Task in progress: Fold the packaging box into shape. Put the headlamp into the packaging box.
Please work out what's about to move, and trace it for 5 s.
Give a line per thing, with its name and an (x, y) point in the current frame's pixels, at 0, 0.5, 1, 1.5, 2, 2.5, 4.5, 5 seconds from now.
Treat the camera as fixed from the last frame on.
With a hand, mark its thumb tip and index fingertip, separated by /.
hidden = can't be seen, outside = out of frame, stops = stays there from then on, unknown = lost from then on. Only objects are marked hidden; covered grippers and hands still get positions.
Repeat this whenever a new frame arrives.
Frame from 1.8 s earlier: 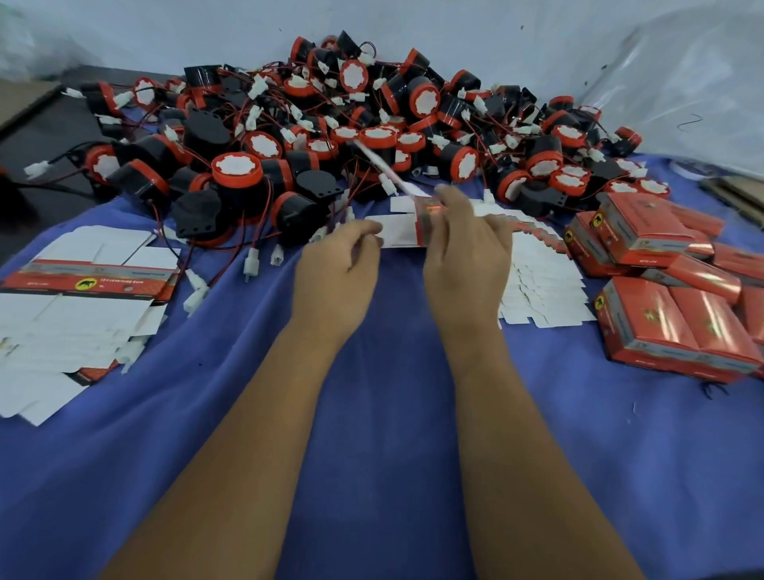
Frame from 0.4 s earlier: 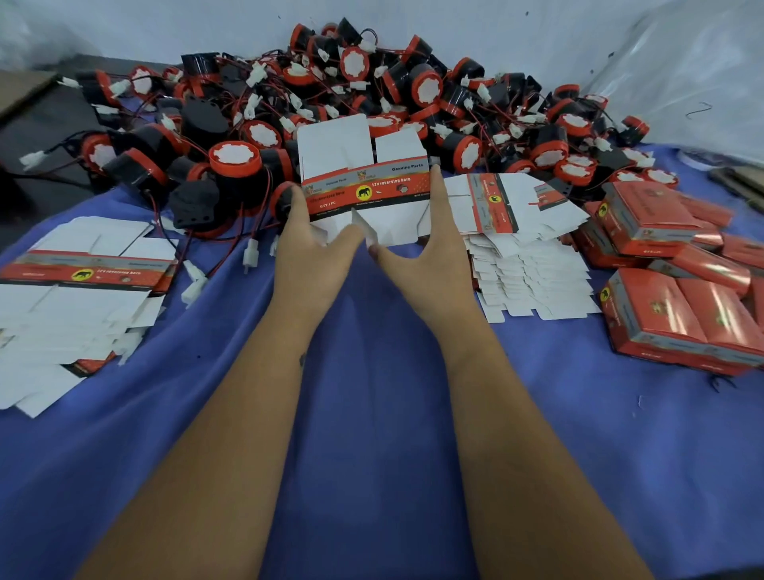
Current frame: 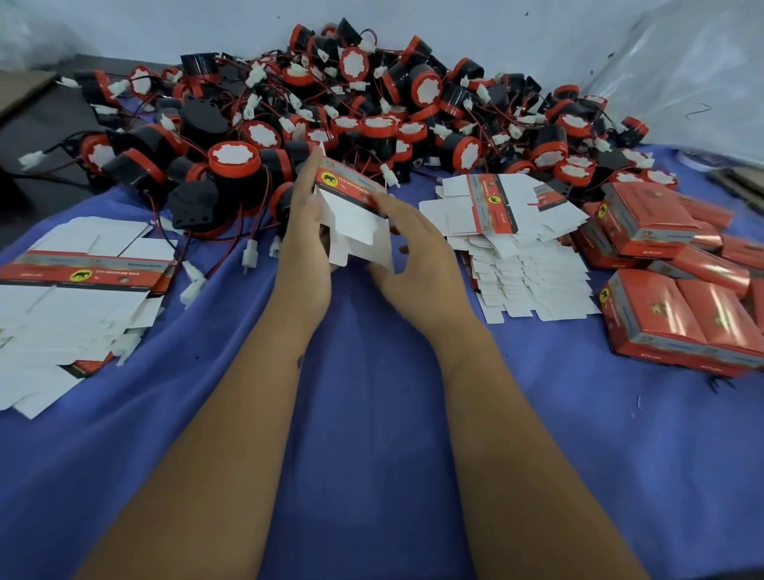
red and white packaging box: (352, 209) (382, 211) (382, 228) (385, 231) (369, 235) (367, 235) hidden (281, 159)
black and red headlamp: (282, 203) (282, 203) (282, 203) (282, 203) (282, 203) (282, 203) (302, 219) (414, 209)
left hand: (320, 195)/(322, 147) (339, 189)/(347, 174) (351, 209)/(367, 185) (361, 211)/(372, 182) (339, 212)/(350, 179) (336, 212)/(350, 191) unknown
right hand: (372, 261)/(378, 191) (401, 217)/(415, 173) (388, 212)/(394, 192) (402, 197)/(392, 185) (389, 226)/(380, 191) (385, 244)/(372, 199) (290, 224)/(291, 197) (396, 214)/(421, 171)

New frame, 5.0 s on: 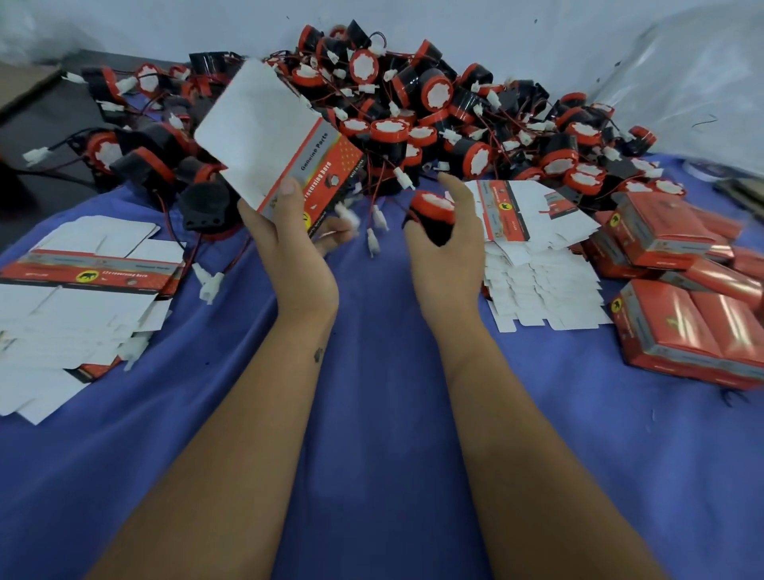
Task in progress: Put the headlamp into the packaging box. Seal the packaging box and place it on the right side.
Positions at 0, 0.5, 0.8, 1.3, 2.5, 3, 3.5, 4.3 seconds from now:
red and white packaging box: (296, 161) (407, 226) (386, 227) (395, 248) (393, 252) (396, 257) (392, 254) (389, 262)
black and red headlamp: (432, 216) (508, 219) (445, 205) (392, 220) (384, 244) (386, 250) (379, 245) hidden
left hand: (290, 188)/(267, 181) (425, 244)/(372, 224) (413, 255)/(366, 223) (390, 263)/(383, 207) (388, 237)/(385, 222) (373, 246)/(390, 224) (375, 232)/(386, 211) (362, 240)/(376, 227)
right hand: (410, 220)/(436, 177) (496, 222)/(504, 215) (425, 225)/(464, 189) (421, 234)/(433, 214) unknown

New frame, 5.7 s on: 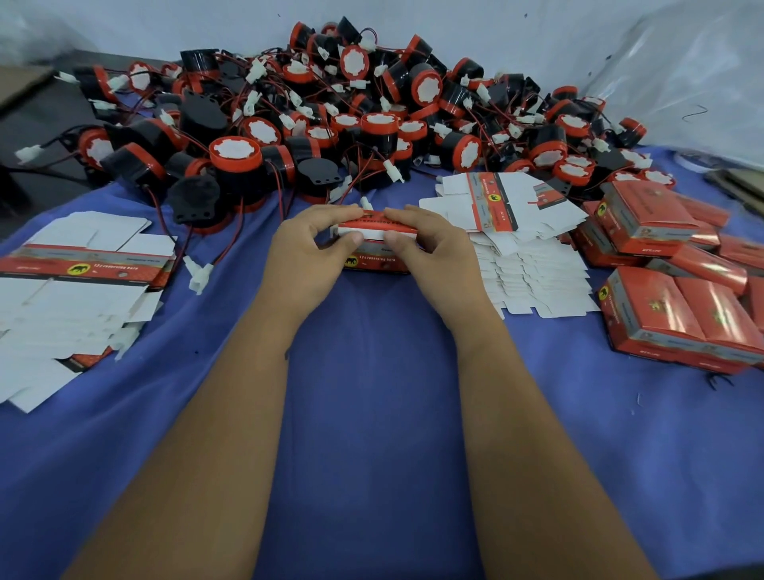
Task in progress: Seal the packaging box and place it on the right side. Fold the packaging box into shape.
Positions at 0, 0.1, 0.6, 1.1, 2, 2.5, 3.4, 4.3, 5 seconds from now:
red and white packaging box: (375, 243) (374, 243) (376, 238) (384, 236) (699, 253) (683, 263) stops
red and white packaging box: (491, 202) (491, 202) (491, 202) (491, 202) (491, 202) (491, 202) (414, 236) (414, 246) (420, 220)
left hand: (355, 233)/(363, 204) (353, 227)/(362, 204) (362, 246)/(363, 232) (365, 250)/(367, 230) (617, 260)/(629, 254) (393, 232)/(417, 225) (404, 262)/(424, 221) (449, 292)/(407, 198) (403, 216)/(398, 174)
right hand: (389, 234)/(386, 208) (391, 229)/(386, 208) (404, 246)/(399, 241) (381, 263)/(391, 228) (652, 266)/(739, 238) (415, 233)/(437, 188) (432, 231)/(418, 214) (457, 222)/(460, 197) (486, 198)/(462, 178)

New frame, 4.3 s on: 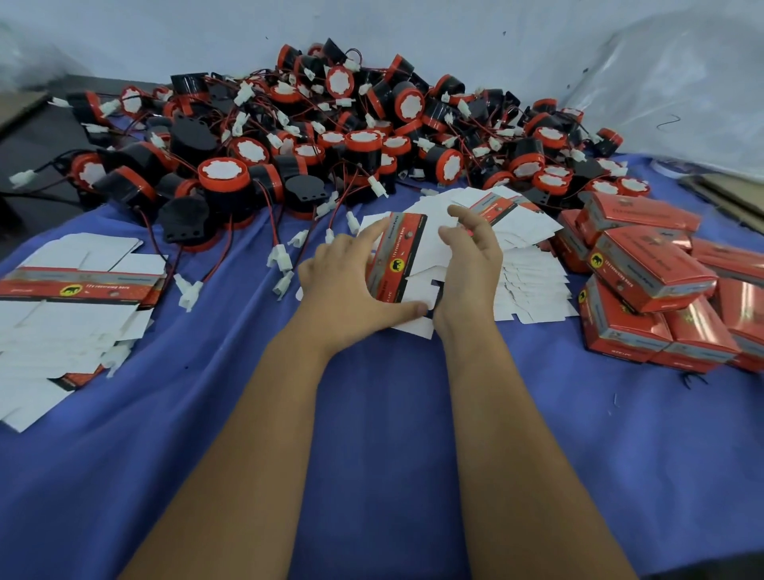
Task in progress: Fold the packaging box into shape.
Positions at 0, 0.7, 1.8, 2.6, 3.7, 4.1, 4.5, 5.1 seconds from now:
red and white packaging box: (399, 257) (403, 233) (373, 242) (376, 242) (365, 249) (367, 249) (365, 247) (389, 229)
left hand: (430, 302)/(389, 212) (383, 231)/(378, 191) (325, 202)/(352, 202) (343, 218)/(353, 195) (345, 237)/(351, 203) (345, 246)/(351, 210) (348, 248)/(350, 207) (370, 223)/(345, 180)
right hand: (438, 234)/(439, 210) (463, 210)/(441, 192) (379, 216)/(382, 206) (422, 205)/(385, 198) (377, 245)/(374, 214) (385, 239)/(386, 209) (382, 239)/(381, 213) (422, 234)/(414, 206)

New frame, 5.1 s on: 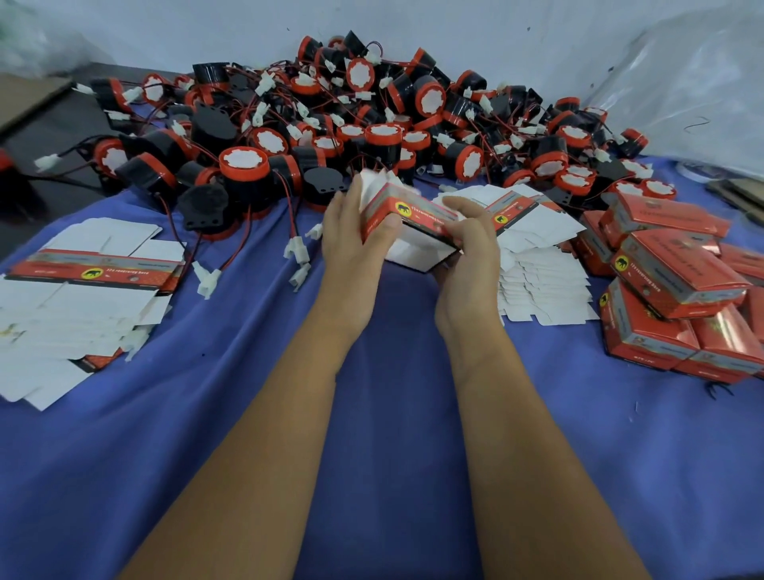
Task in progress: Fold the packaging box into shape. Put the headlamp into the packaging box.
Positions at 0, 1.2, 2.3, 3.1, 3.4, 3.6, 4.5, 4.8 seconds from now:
red and white packaging box: (408, 224) (277, 168) (338, 184) (338, 188) (355, 199) (336, 206) (387, 248) (389, 257)
black and red headlamp: (322, 188) (322, 188) (370, 254) (368, 263) (374, 261) (401, 247) (384, 235) (386, 241)
left hand: (392, 216)/(367, 173) (284, 186)/(271, 192) (340, 194)/(318, 197) (336, 200)/(319, 206) (359, 212)/(329, 203) (346, 217)/(310, 206) (374, 270)/(370, 209) (370, 275)/(381, 216)
right hand: (443, 229)/(436, 201) (322, 279)/(328, 279) (376, 231)/(379, 235) (364, 253)/(389, 236) (353, 271)/(369, 253) (380, 263)/(412, 234) (425, 233)/(408, 221) (420, 227)/(410, 225)

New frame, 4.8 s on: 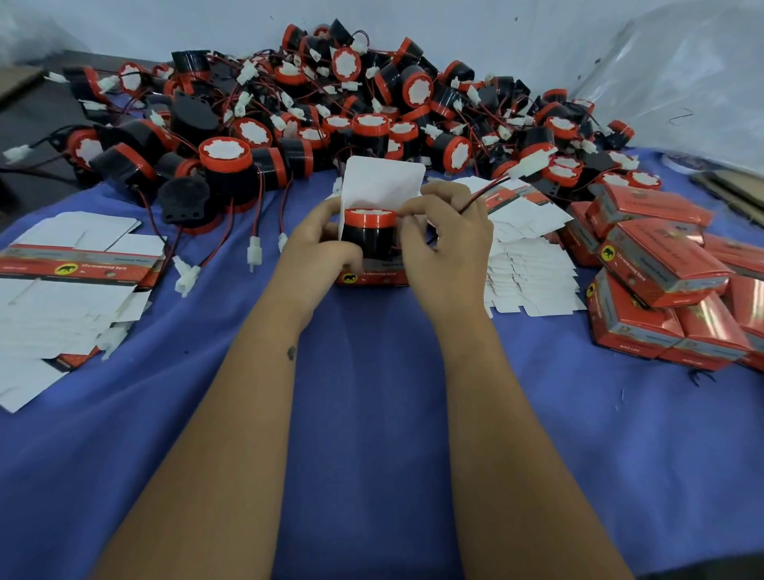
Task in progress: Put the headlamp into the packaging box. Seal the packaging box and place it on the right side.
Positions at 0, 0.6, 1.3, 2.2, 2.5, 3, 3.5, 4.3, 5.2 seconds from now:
black and red headlamp: (371, 232) (374, 223) (365, 226) (358, 237) (360, 247) (357, 241) (357, 241) (361, 241) hidden
left hand: (357, 267)/(368, 208) (354, 270)/(370, 201) (366, 212)/(354, 195) (360, 234)/(363, 198) (361, 225)/(366, 199) (384, 230)/(368, 202) (375, 232)/(366, 203) (350, 193)/(367, 202) (340, 232)/(351, 220)
right hand: (407, 218)/(397, 216) (362, 244)/(384, 204) (387, 240)/(384, 183) (404, 210)/(409, 155) (406, 202)/(423, 169) (407, 197)/(371, 197) (388, 227)/(392, 191) (388, 227)/(380, 203) (423, 250)/(398, 232)

